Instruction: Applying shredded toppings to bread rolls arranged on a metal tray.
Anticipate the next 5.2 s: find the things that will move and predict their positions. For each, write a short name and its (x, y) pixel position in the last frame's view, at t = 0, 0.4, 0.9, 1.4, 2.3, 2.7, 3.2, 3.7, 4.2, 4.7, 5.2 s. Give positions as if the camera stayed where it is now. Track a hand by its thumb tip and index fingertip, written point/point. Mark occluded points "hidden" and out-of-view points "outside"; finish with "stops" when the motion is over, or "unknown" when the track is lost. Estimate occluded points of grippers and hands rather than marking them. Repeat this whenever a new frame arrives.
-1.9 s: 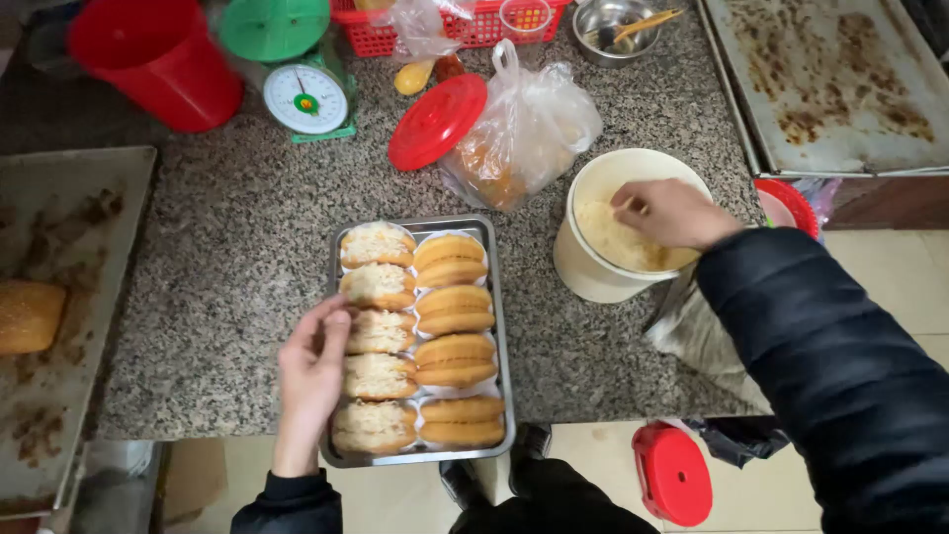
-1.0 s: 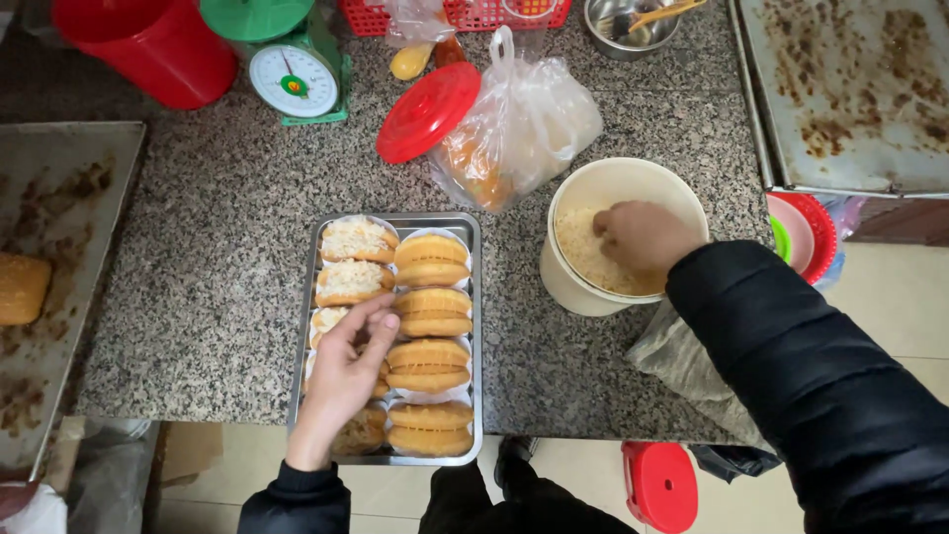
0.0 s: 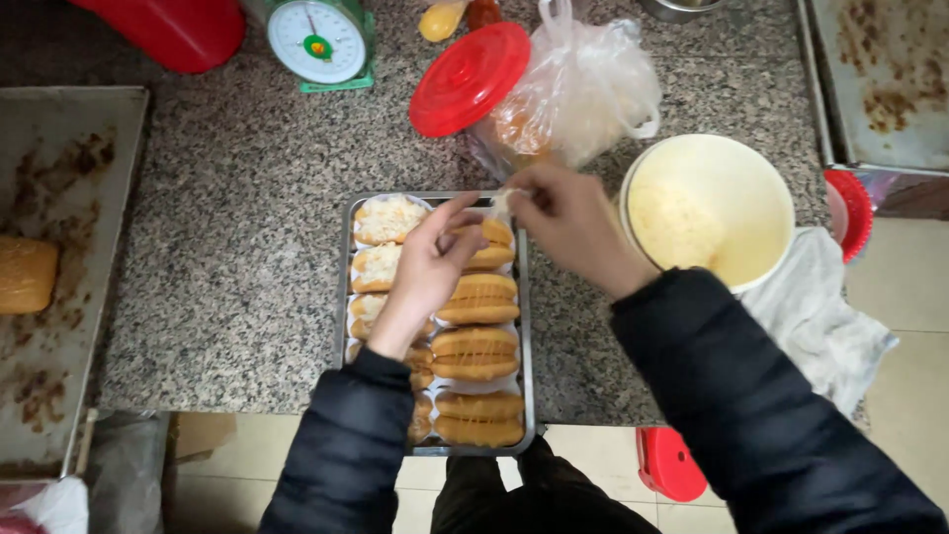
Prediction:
pinch of pale shredded topping: (503, 203) (466, 227) (471, 236) (469, 238) (483, 238) (483, 238) hidden hidden hidden hidden hidden
left hand: (479, 231)/(477, 196) (461, 229)/(466, 218) (445, 245)/(460, 238) (454, 252)/(460, 242) (460, 249)/(465, 242) (457, 258)/(473, 244) (482, 263)/(496, 245) (504, 247)/(519, 228) (511, 238)/(522, 230) (522, 247)/(528, 237) (543, 252)/(547, 237)
right hand: (508, 199)/(504, 184) (477, 221)/(474, 218) (487, 238)/(478, 223) (483, 229)/(479, 224) (508, 229)/(499, 225) (518, 230)/(508, 230) (600, 193)/(584, 183) (693, 201)/(684, 206) (678, 211)/(674, 202) (657, 266)/(651, 242) (671, 219)/(666, 211)

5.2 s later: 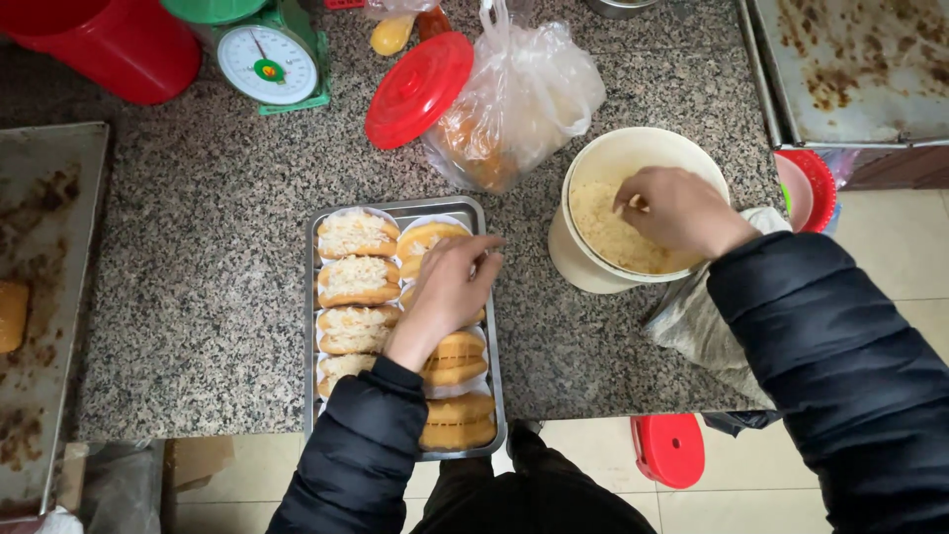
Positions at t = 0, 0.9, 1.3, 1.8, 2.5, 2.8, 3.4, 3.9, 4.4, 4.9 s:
pinch of pale shredded topping: hidden (446, 204) (431, 229) (424, 242) (432, 237) stops
left hand: (499, 257)/(504, 242) (443, 213)/(449, 195) (422, 236)/(429, 217) (413, 243)/(417, 243) (424, 235)/(417, 234) (427, 239)/(417, 238) (408, 235)/(405, 233) (413, 261)/(428, 249) (409, 259)/(416, 238) (409, 251)/(414, 225)
right hand: (625, 215)/(620, 207) (452, 208)/(451, 195) (450, 229)/(445, 217) (437, 236)/(435, 224) (449, 233)/(445, 220) (457, 228)/(451, 215) (464, 221)/(457, 217) (452, 228)/(438, 220) (473, 220)/(459, 209) (491, 231)/(483, 213)

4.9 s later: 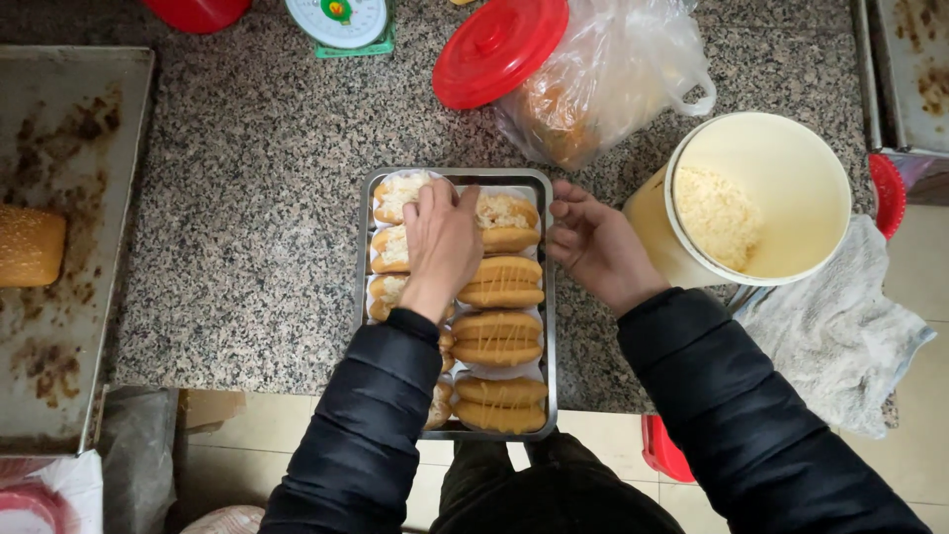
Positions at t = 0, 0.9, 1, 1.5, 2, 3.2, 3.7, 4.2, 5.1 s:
pinch of pale shredded topping: hidden hidden hidden hidden (672, 153) (525, 205) (542, 206) (526, 212) (547, 215)
left hand: (467, 223)/(474, 195) (508, 216)/(516, 193) (522, 229)/(528, 207) (538, 241)/(539, 221) (577, 220)/(581, 183) (519, 214)/(526, 197) (506, 211)/(510, 205) (505, 216)/(514, 213) (497, 231)/(504, 223)
right hand: (564, 210)/(558, 190) (704, 177)/(697, 175) (683, 189)/(674, 175) (685, 167)/(686, 158) (680, 154)/(673, 124) (522, 207)/(525, 200) (539, 209)/(540, 200) (522, 211)/(529, 204) (563, 197)/(542, 200)

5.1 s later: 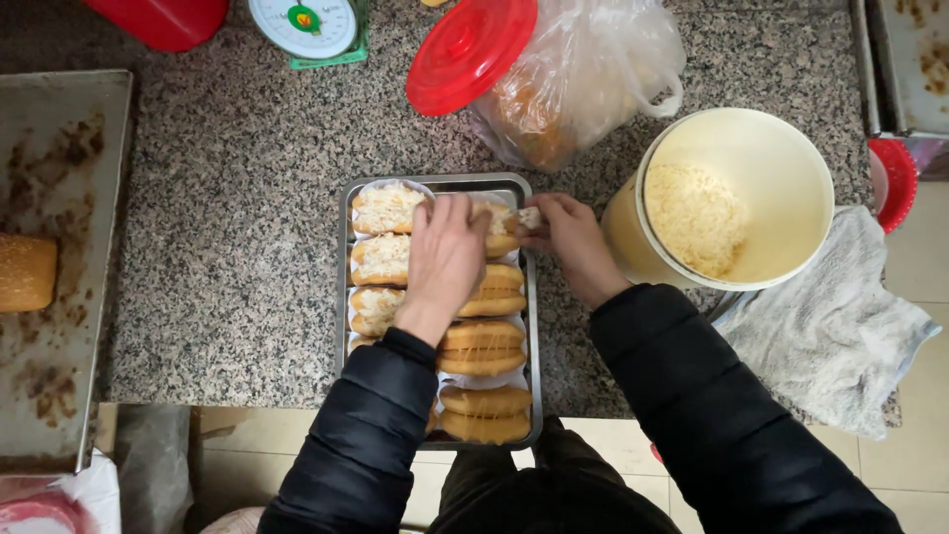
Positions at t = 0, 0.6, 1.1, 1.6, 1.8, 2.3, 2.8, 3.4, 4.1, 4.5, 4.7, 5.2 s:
pinch of pale shredded topping: (528, 218) (461, 217) (468, 238) (472, 237) hidden hidden hidden hidden hidden hidden hidden hidden
pinch of pale shredded topping: hidden hidden hidden hidden hidden hidden hidden hidden hidden (699, 173) (697, 151) (525, 205)
left hand: (477, 236)/(484, 228) (451, 220)/(463, 208) (455, 243)/(458, 241) (456, 249)/(466, 240) (466, 258)/(480, 245) (441, 266)/(453, 254) (449, 266)/(461, 242) (492, 258)/(503, 237) (522, 272)/(535, 257) (524, 274)/(540, 259) (545, 254)/(564, 232) (511, 226)/(516, 192)
right hand: (542, 199)/(523, 202) (471, 219)/(468, 198) (483, 229)/(478, 232) (512, 216)/(492, 211) (519, 218)/(494, 204) (496, 235)/(485, 232) (498, 223)/(493, 222) (689, 183)/(679, 180) (669, 185)/(672, 175) (696, 183)/(705, 175) (691, 159)/(699, 149) (535, 210)/(528, 201)

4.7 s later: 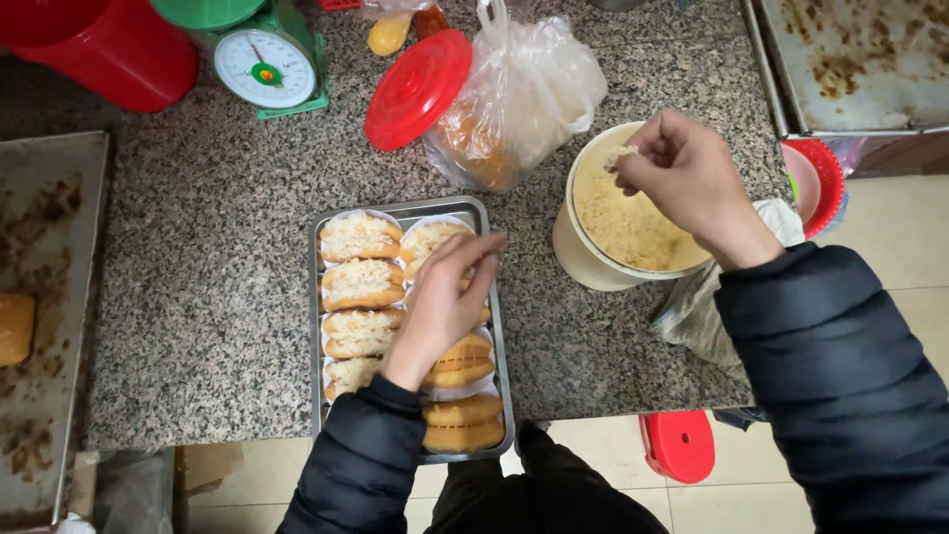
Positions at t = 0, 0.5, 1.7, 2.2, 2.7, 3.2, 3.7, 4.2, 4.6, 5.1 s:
pinch of pale shredded topping: (617, 157) (475, 219) (466, 251) (483, 247) (481, 248) (467, 251) (450, 255) (449, 257) (443, 246) (441, 245)
left hand: (495, 259)/(510, 238) (466, 239)/(468, 208) (451, 258)/(449, 260) (432, 266)/(438, 259) (430, 276)/(446, 263) (423, 280)/(434, 260) (446, 279)/(452, 270) (440, 260)/(446, 254) (433, 257)/(437, 253) (410, 247)/(417, 232)
right hand: (613, 165)/(619, 156) (485, 222)/(478, 215) (483, 249)/(478, 251) (469, 247)/(484, 247) (462, 248)/(482, 250) (479, 234)/(475, 244) (455, 264)/(443, 242) (454, 260)/(451, 244) (461, 257)/(452, 240) (476, 251)/(469, 243)

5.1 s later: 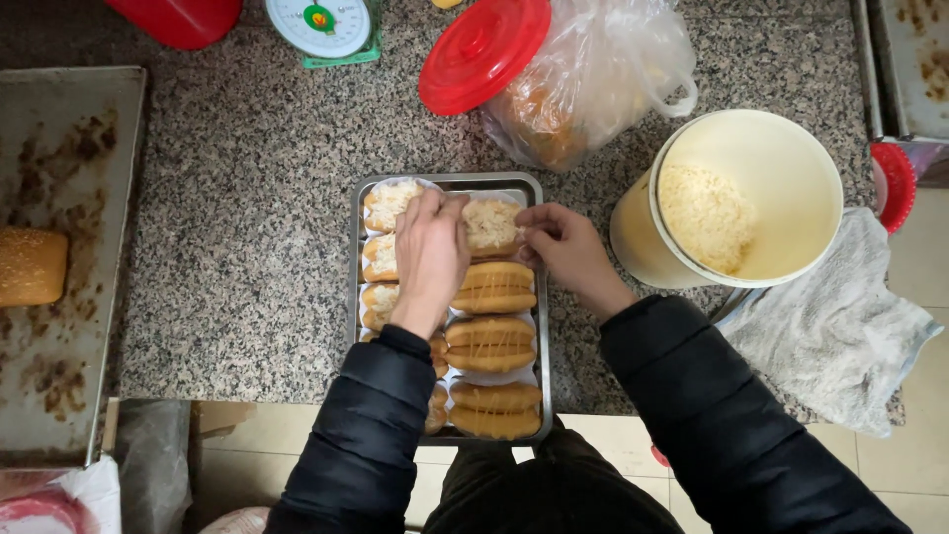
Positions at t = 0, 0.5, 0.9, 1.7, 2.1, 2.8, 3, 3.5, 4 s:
pinch of pale shredded topping: hidden hidden hidden hidden hidden (547, 238) (488, 244) (492, 275) (493, 285)
left hand: (458, 223)/(466, 208) (462, 237)/(471, 229) (466, 253)/(477, 244) (559, 282)/(567, 271) (570, 296)/(576, 280) (562, 266)/(547, 207) (493, 260)/(488, 236) (485, 286)/(490, 270) (476, 288)/(483, 285)
right hand: (525, 234)/(518, 224) (527, 237)/(518, 224) (546, 227)/(533, 226) (686, 241)/(680, 232) (702, 207)/(696, 198) (561, 228)/(551, 214) (496, 242)/(495, 226) (502, 273)/(497, 257) (511, 279)/(503, 271)

